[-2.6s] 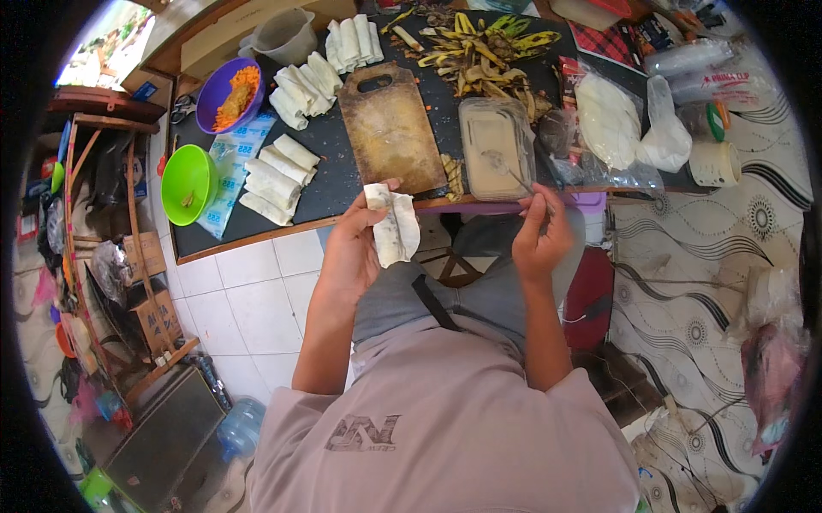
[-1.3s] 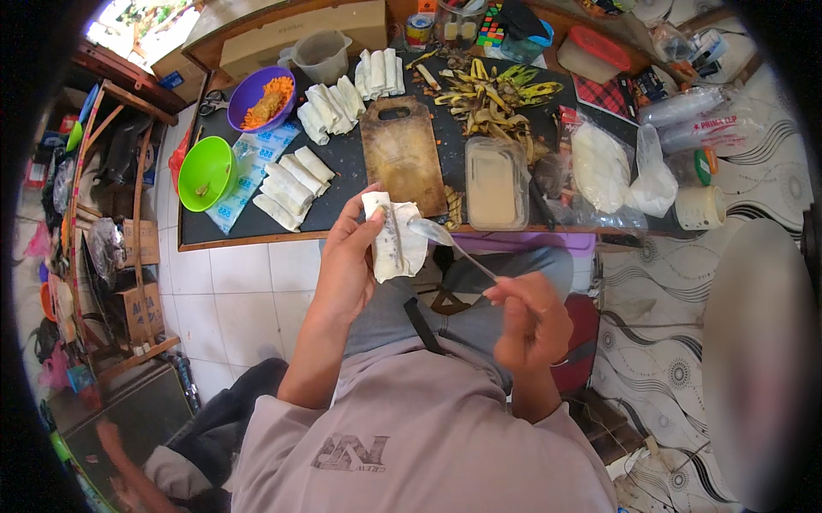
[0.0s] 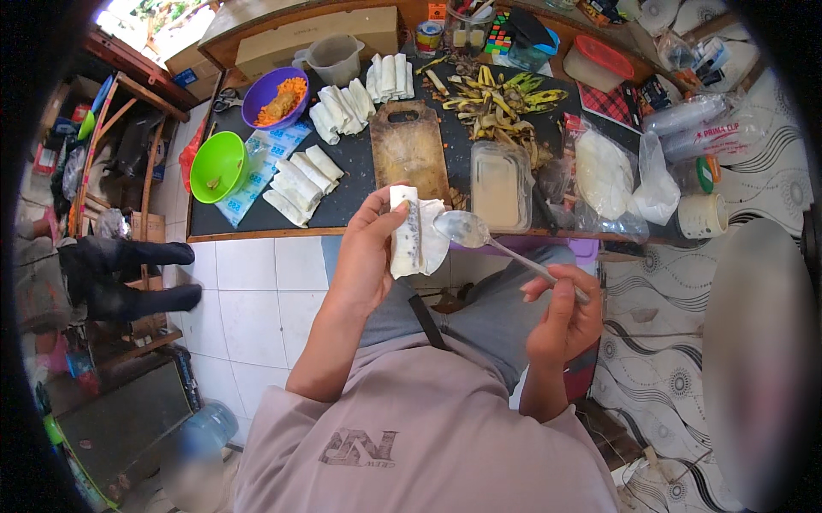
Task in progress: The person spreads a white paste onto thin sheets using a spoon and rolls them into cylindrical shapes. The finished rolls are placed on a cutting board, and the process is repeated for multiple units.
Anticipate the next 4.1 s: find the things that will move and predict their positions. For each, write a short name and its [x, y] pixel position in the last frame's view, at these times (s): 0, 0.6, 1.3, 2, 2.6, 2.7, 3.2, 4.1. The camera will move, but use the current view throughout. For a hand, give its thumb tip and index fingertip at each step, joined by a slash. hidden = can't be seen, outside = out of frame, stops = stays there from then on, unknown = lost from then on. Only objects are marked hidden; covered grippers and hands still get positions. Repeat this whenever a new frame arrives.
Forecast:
metal spoon: [503, 250] [512, 269] [534, 287] [540, 279] [538, 288] [549, 283] [539, 282] [542, 276]
white speckled spring roll: [411, 232] [423, 240] [436, 252] [451, 253] [440, 243] [438, 244] [429, 231] [441, 252]
left hand: [402, 205]/[413, 186] [415, 211]/[428, 196] [430, 224]/[447, 204] [447, 226]/[460, 207] [434, 215]/[448, 197] [431, 216]/[444, 199] [409, 202]/[446, 178] [444, 236]/[458, 213]
right hand: [565, 284]/[554, 267] [571, 307]/[562, 291] [602, 328]/[589, 312] [597, 323]/[588, 306] [599, 331]/[589, 315] [604, 329]/[595, 312] [600, 320]/[588, 304] [605, 319]/[593, 302]

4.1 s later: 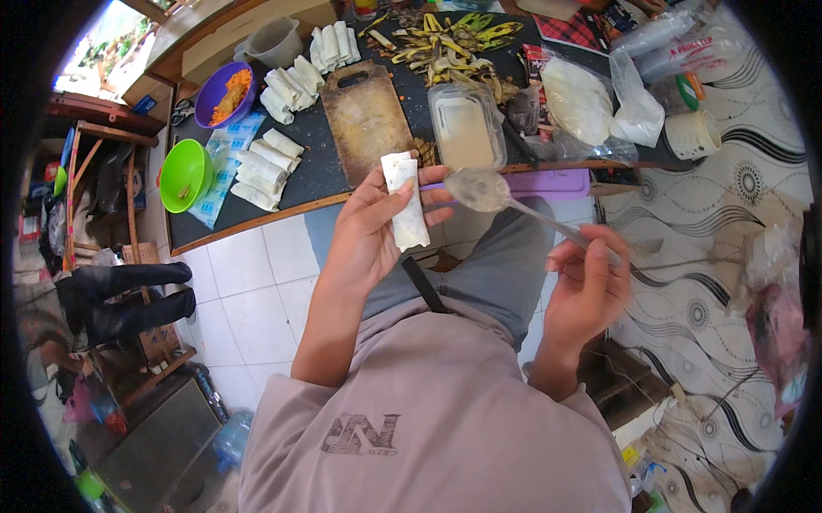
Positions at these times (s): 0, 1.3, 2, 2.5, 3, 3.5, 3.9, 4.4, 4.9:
metal spoon: [521, 208] [478, 211] [526, 174] [527, 171] [521, 174] [498, 165] [502, 170] [495, 167] [499, 173]
white speckled spring roll: [406, 201] [418, 209] [407, 207] [357, 135] [290, 117] [289, 69] [293, 63] [297, 69] hidden
left hand: [404, 183]/[417, 158] [350, 156]/[436, 159] [407, 193]/[424, 165] [344, 118]/[366, 112] [277, 105]/[290, 99] [285, 62]/[291, 57] [298, 65]/[303, 60] [298, 68]/[265, 64] [298, 71]/[272, 75]
right hand: [602, 245]/[585, 228] [560, 233]/[544, 218] [600, 206]/[585, 192] [594, 196]/[578, 188] [579, 193]/[567, 185] [560, 179]/[544, 174] [564, 187]/[548, 182] [558, 184]/[542, 179] [557, 190]/[543, 185]

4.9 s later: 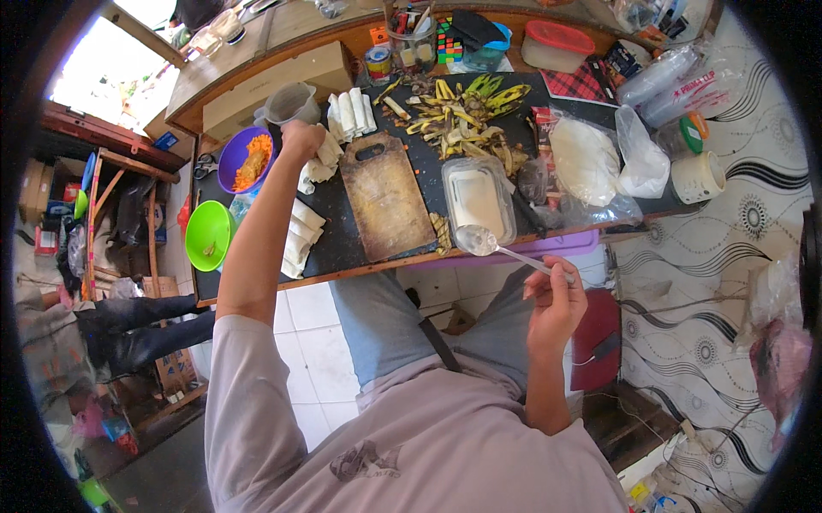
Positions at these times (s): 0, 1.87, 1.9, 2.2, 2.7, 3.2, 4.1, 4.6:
metal spoon: [507, 253] [492, 248] [492, 249] [492, 249] [492, 248] [490, 248] [523, 247] [510, 233]
left hand: [317, 133]/[293, 134] [312, 159]/[292, 171] [311, 159]/[292, 172] [304, 158]/[292, 173] [302, 185]/[298, 154] [269, 250]/[262, 259] [359, 118]/[324, 119] [350, 119]/[327, 130]
right hand: [561, 268]/[548, 262] [544, 259]/[530, 256] [544, 259]/[530, 256] [543, 260]/[529, 256] [544, 258]/[530, 255] [542, 257]/[529, 253] [568, 261]/[556, 257] [555, 246]/[543, 242]

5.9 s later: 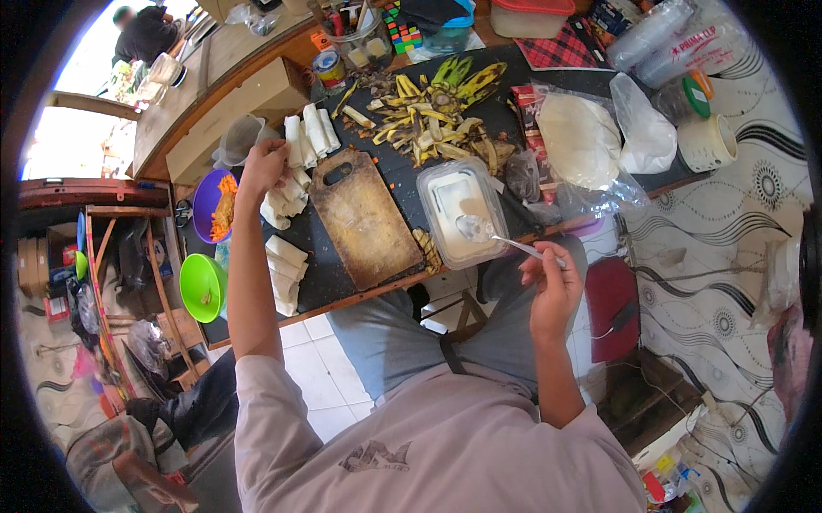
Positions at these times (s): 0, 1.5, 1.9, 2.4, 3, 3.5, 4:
white spring roll: [269, 305] [269, 305] [269, 305] [269, 305] [269, 305] [267, 301] [246, 334]
left hand: [290, 144]/[288, 146] [290, 162]/[269, 163] [257, 299]/[249, 311] [274, 285]/[272, 295] [278, 291]/[275, 298] [284, 287]/[269, 298] [255, 315]/[257, 295]
right hand: [551, 251]/[538, 246] [555, 253]/[542, 250] [549, 253]/[534, 246] [539, 267]/[530, 252] [544, 254]/[533, 243] [545, 247]/[533, 239] [547, 236]/[535, 229]

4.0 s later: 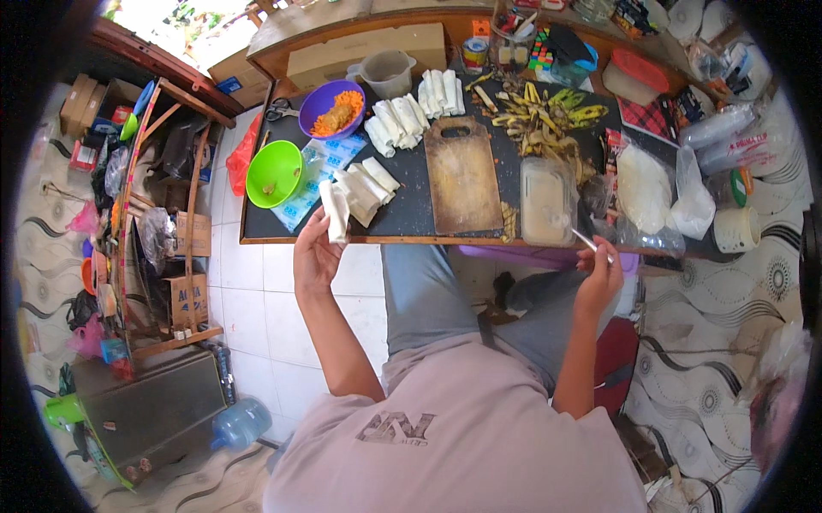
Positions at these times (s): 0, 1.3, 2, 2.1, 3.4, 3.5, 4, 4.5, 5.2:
metal spoon: [575, 233] [557, 236] [578, 242] [575, 243] [555, 254] [553, 253] [559, 248] [553, 255] [564, 250]
white spring roll: [334, 212] [481, 237] [493, 235] [490, 237] [497, 240] stops
left hand: [326, 216]/[333, 202] [449, 216]/[476, 219] [462, 210]/[489, 217] [467, 220]/[485, 221] [481, 229]/[492, 226] [481, 229]/[490, 228] [481, 234]/[491, 232] [484, 235]/[496, 230] [479, 234]/[486, 228]
right hand: [604, 245]/[595, 238] [578, 252]/[570, 243] [604, 255]/[594, 248] [611, 258]/[599, 251] [603, 274]/[589, 264] [602, 273]/[588, 263] [605, 269]/[590, 259] [607, 273]/[592, 264] [616, 276]/[600, 266]

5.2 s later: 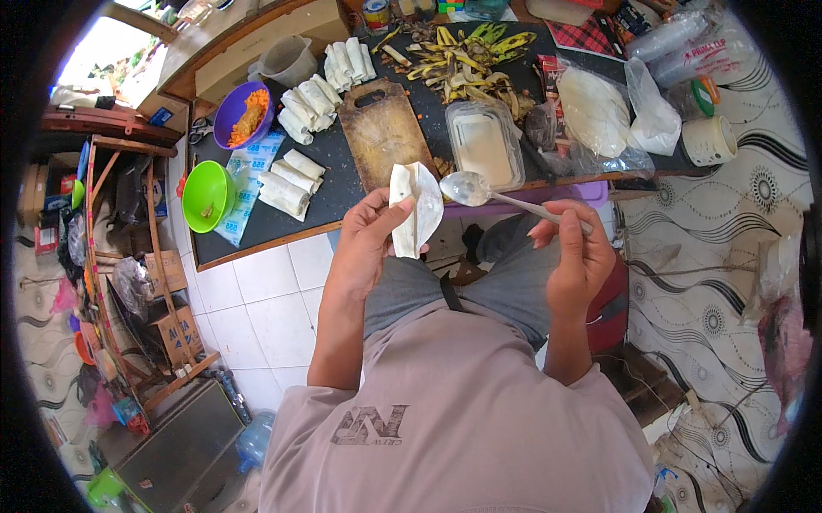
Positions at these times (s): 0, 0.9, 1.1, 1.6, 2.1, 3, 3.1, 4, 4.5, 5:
metal spoon: [503, 198] [483, 217] [483, 213] [499, 204] [486, 209] [480, 212] [492, 208] [514, 196] stops
white spring roll: [411, 210] [401, 210] [399, 210] [394, 207] [396, 208] [406, 208] [406, 209] [413, 217] [409, 220] [401, 220]
left hand: [407, 202]/[416, 192] [395, 201]/[406, 191] [394, 202]/[405, 192] [390, 198]/[399, 192] [392, 199]/[402, 191] [402, 202]/[410, 190] [405, 204]/[411, 192] stops
right hand: [572, 216]/[551, 207] [547, 224]/[526, 219] [548, 223]/[529, 218] [566, 224]/[546, 214] [553, 215]/[533, 211] [551, 217]/[530, 212] [562, 215]/[540, 210] [575, 207]/[556, 202] [574, 205]/[556, 199] [569, 202]/[551, 198]

